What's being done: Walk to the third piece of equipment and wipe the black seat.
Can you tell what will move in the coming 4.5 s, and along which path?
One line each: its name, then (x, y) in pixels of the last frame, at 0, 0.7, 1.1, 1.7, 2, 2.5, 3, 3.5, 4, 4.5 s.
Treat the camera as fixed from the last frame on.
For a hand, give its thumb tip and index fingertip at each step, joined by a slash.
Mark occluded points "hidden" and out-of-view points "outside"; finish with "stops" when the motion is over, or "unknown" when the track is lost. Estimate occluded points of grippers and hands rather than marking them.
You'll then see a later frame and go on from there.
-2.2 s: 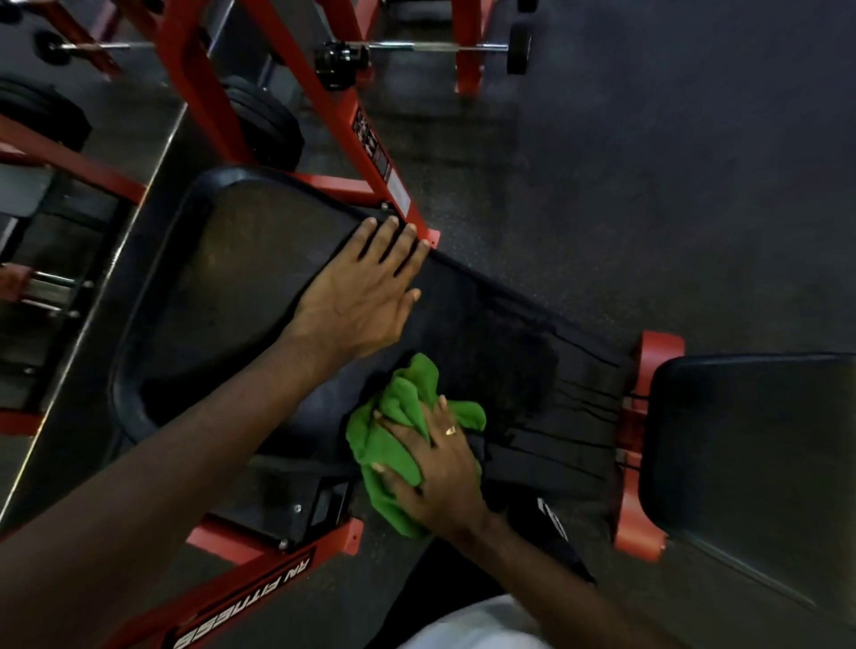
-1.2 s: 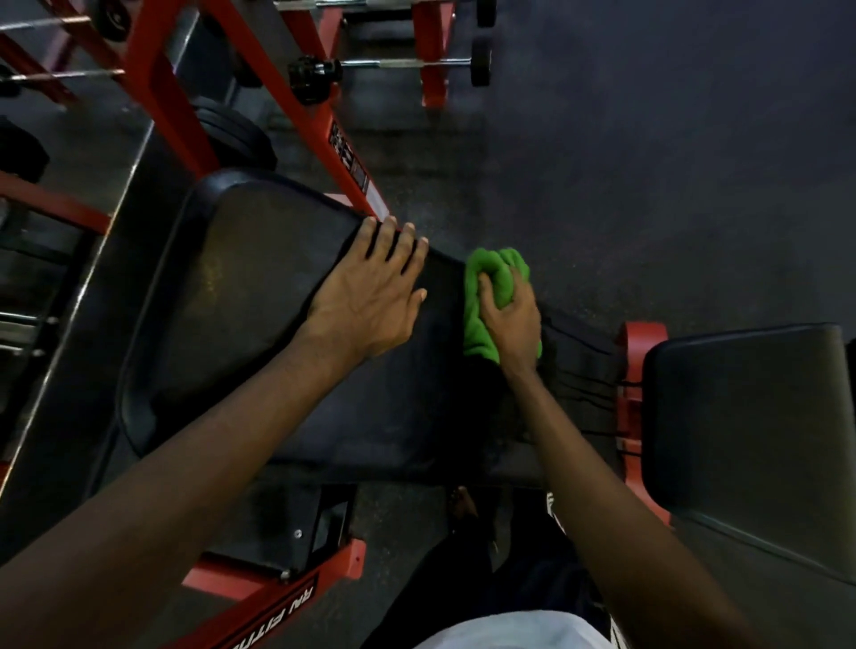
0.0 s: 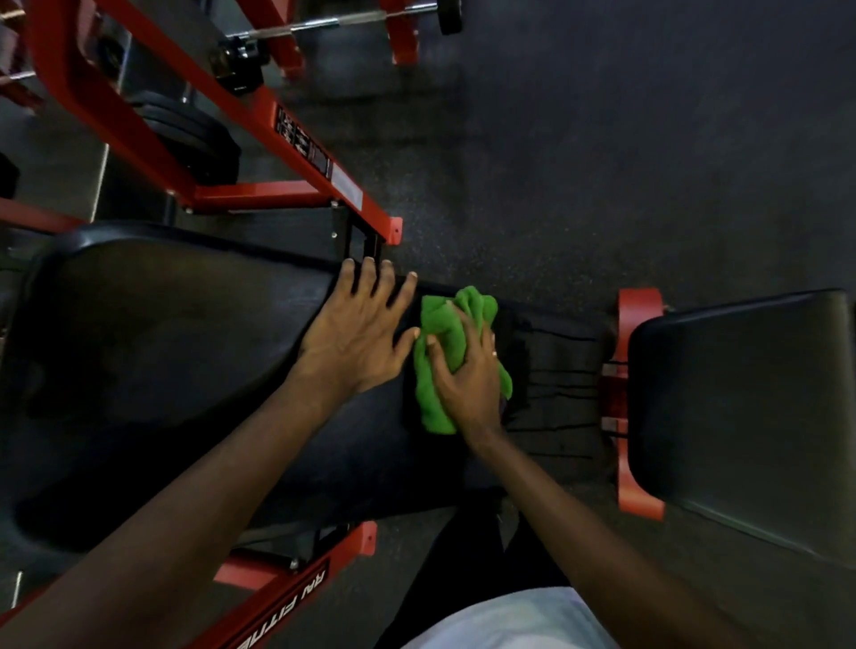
green cleaning cloth: (455, 351) (493, 357) (484, 351) (443, 413) (493, 390) (488, 410) (498, 416) (563, 332) (588, 328) (553, 347)
left hand: (413, 325)/(399, 271) (414, 323)/(404, 263) (413, 324)/(402, 265) (412, 326)/(402, 268) (413, 327)/(401, 268) (412, 327)/(400, 277) (474, 339)/(476, 298) (483, 338)/(484, 291) (483, 335)/(481, 291) (498, 336)/(487, 298)
right hand: (431, 337)/(449, 305) (475, 339)/(518, 311) (460, 348)/(480, 324) (413, 419)/(431, 379) (475, 387)/(494, 357) (482, 402)/(500, 371) (477, 411)/(499, 381) (549, 313)/(563, 311) (592, 310)/(599, 315) (555, 336)/(567, 327)

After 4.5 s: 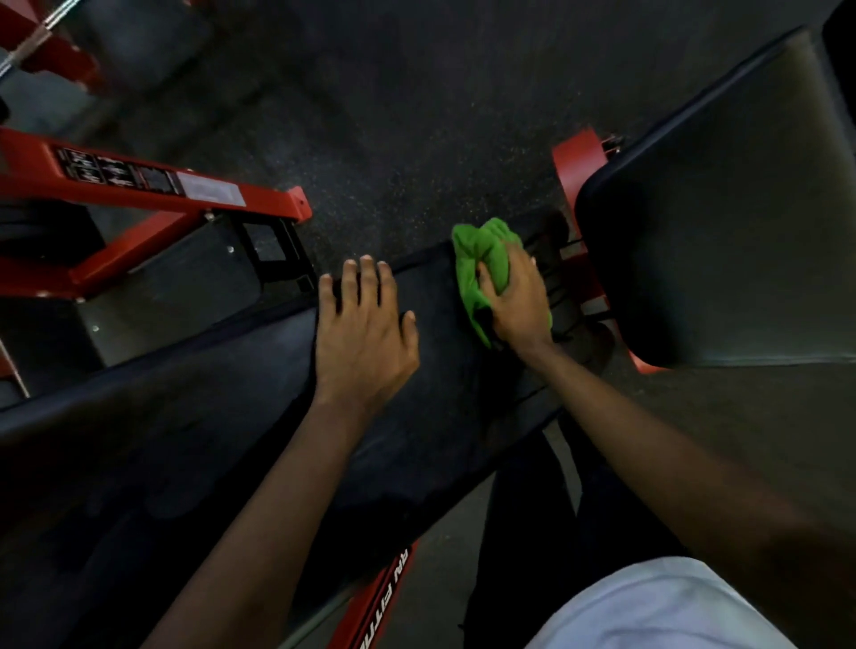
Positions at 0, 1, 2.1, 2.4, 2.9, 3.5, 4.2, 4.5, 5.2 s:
green cleaning cloth: (488, 274) (543, 241) (518, 355) (577, 312) (530, 279) (520, 274) (507, 237) (506, 207) (539, 228)
left hand: (408, 311)/(379, 268) (438, 285)/(407, 243) (440, 288)/(409, 242) (439, 287)/(407, 243) (441, 287)/(413, 239) (473, 274)/(442, 235) (472, 274)/(444, 234) (474, 268)/(447, 227) (476, 266)/(458, 220)
right hand: (483, 264)/(495, 243) (531, 243)/(551, 235) (514, 368)/(529, 340) (574, 311)/(588, 307) (518, 273)/(536, 248) (496, 274)/(510, 250) (486, 235)/(490, 204) (506, 192)/(511, 198) (547, 219)/(549, 221)

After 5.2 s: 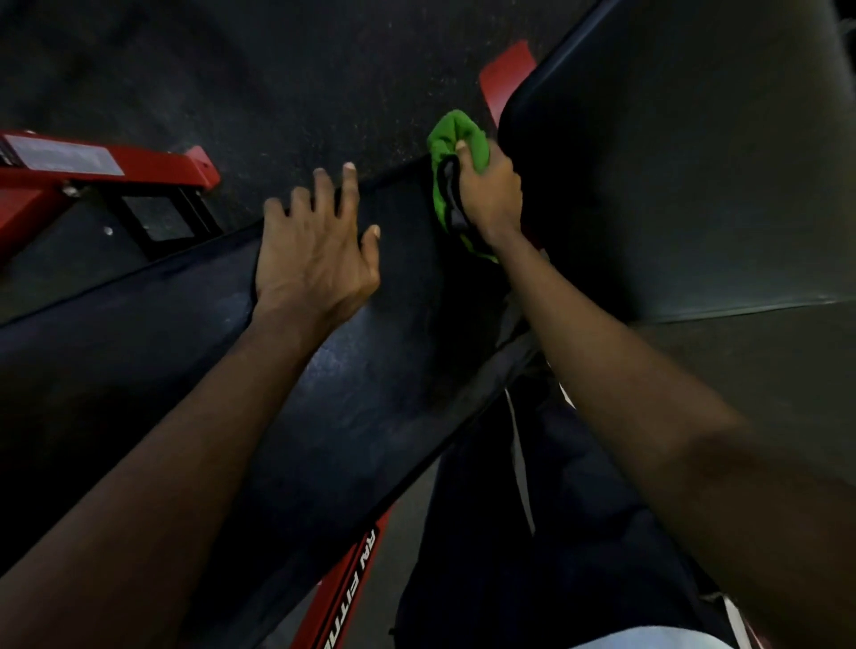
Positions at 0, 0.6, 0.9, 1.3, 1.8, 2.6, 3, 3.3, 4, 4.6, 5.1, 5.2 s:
green cleaning cloth: (457, 170) (445, 167) (503, 285) (485, 328) (432, 379) (383, 462) (516, 328) (405, 329) (384, 210) (314, 252) (325, 309) (361, 258)
left hand: (368, 227)/(337, 165) (386, 238)/(388, 186) (393, 241)/(393, 188) (395, 241)/(395, 187) (378, 255)/(360, 214) (272, 358)/(233, 283) (280, 362)/(236, 279) (276, 351)/(237, 270) (271, 357)/(211, 272) (204, 402)/(122, 323) (201, 405)/(108, 324) (199, 403)/(107, 323)
right hand: (464, 157)/(471, 160) (436, 149)/(451, 151) (503, 277)/(516, 270) (476, 327)/(493, 307) (425, 388)/(443, 353) (371, 486)/(378, 433) (506, 320)/(515, 306) (380, 335)/(388, 285) (365, 202)/(381, 168) (294, 229)/(301, 196) (313, 320)/(308, 274) (345, 243)/(355, 214)

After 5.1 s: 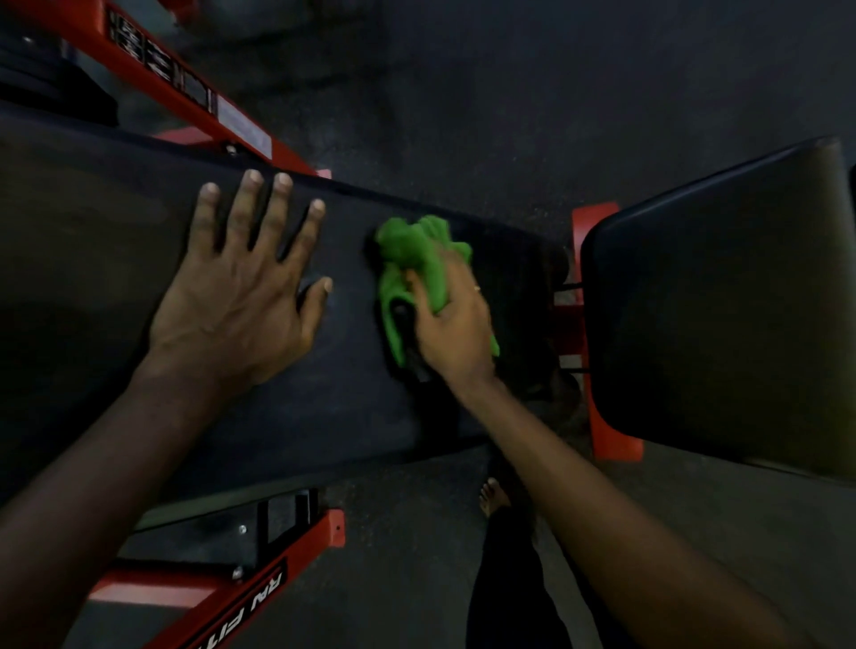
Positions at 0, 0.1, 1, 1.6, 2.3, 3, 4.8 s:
green cleaning cloth: (421, 277) (459, 261) (465, 276) (408, 280) (478, 377) (543, 327) hidden
left hand: (324, 276)/(305, 191) (324, 274)/(304, 190) (323, 274)/(307, 188) (324, 275)/(306, 189) (328, 274)/(307, 190) (329, 273)/(305, 188) (330, 278)/(318, 206)
right hand: (411, 278)/(422, 248) (459, 241)/(470, 231) (441, 280)/(465, 262) (381, 288)/(403, 254) (474, 375)/(485, 352) (538, 311)/(544, 309) unknown

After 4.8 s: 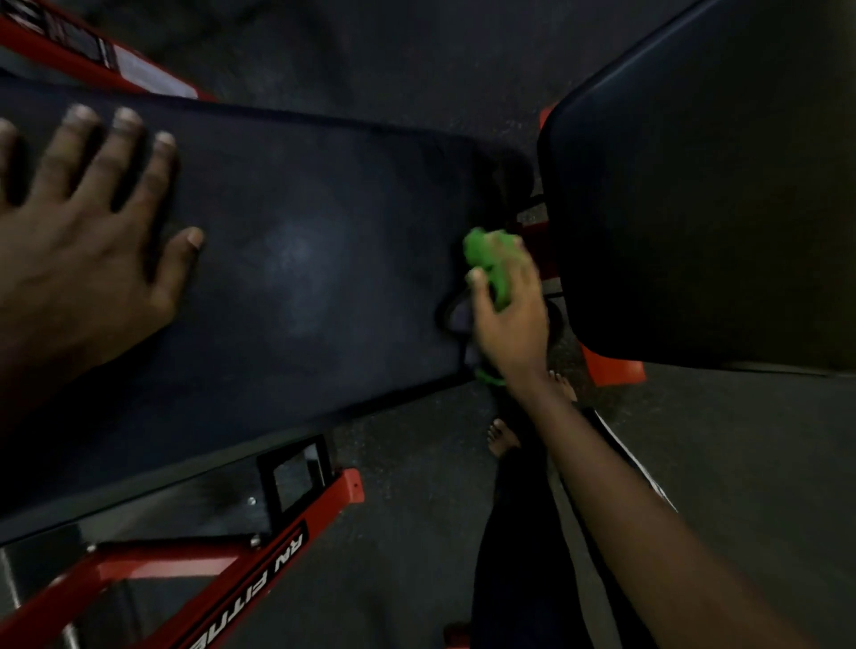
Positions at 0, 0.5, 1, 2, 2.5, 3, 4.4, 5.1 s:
green cleaning cloth: hidden (370, 267) (383, 254) (440, 233) (472, 174) (473, 136) (446, 176) (434, 161)
left hand: (185, 225)/(148, 133) (190, 221)/(146, 126) (184, 222)/(138, 121) (369, 239)/(353, 154) stops

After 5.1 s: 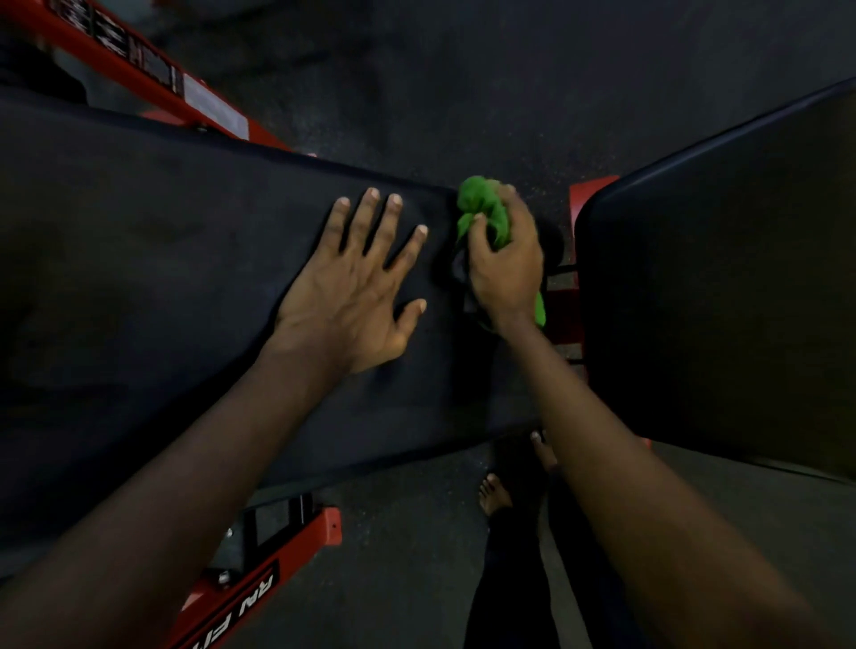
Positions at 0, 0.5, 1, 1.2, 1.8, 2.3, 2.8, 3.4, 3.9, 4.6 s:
green cleaning cloth: (486, 227) (530, 220) (480, 330) (394, 264) (253, 273) (128, 278) outside hidden (143, 342) (136, 249)
left hand: (425, 294)/(421, 213) (426, 293)/(422, 210) (270, 332)/(254, 244) (113, 387)/(75, 278) (113, 382)/(54, 262) outside outside outside outside outside
right hand: (482, 219)/(495, 192) (527, 213)/(532, 208) (466, 310)/(483, 274) (347, 267)/(374, 222) (221, 308)/(230, 233) (76, 291)/(113, 205) outside unknown

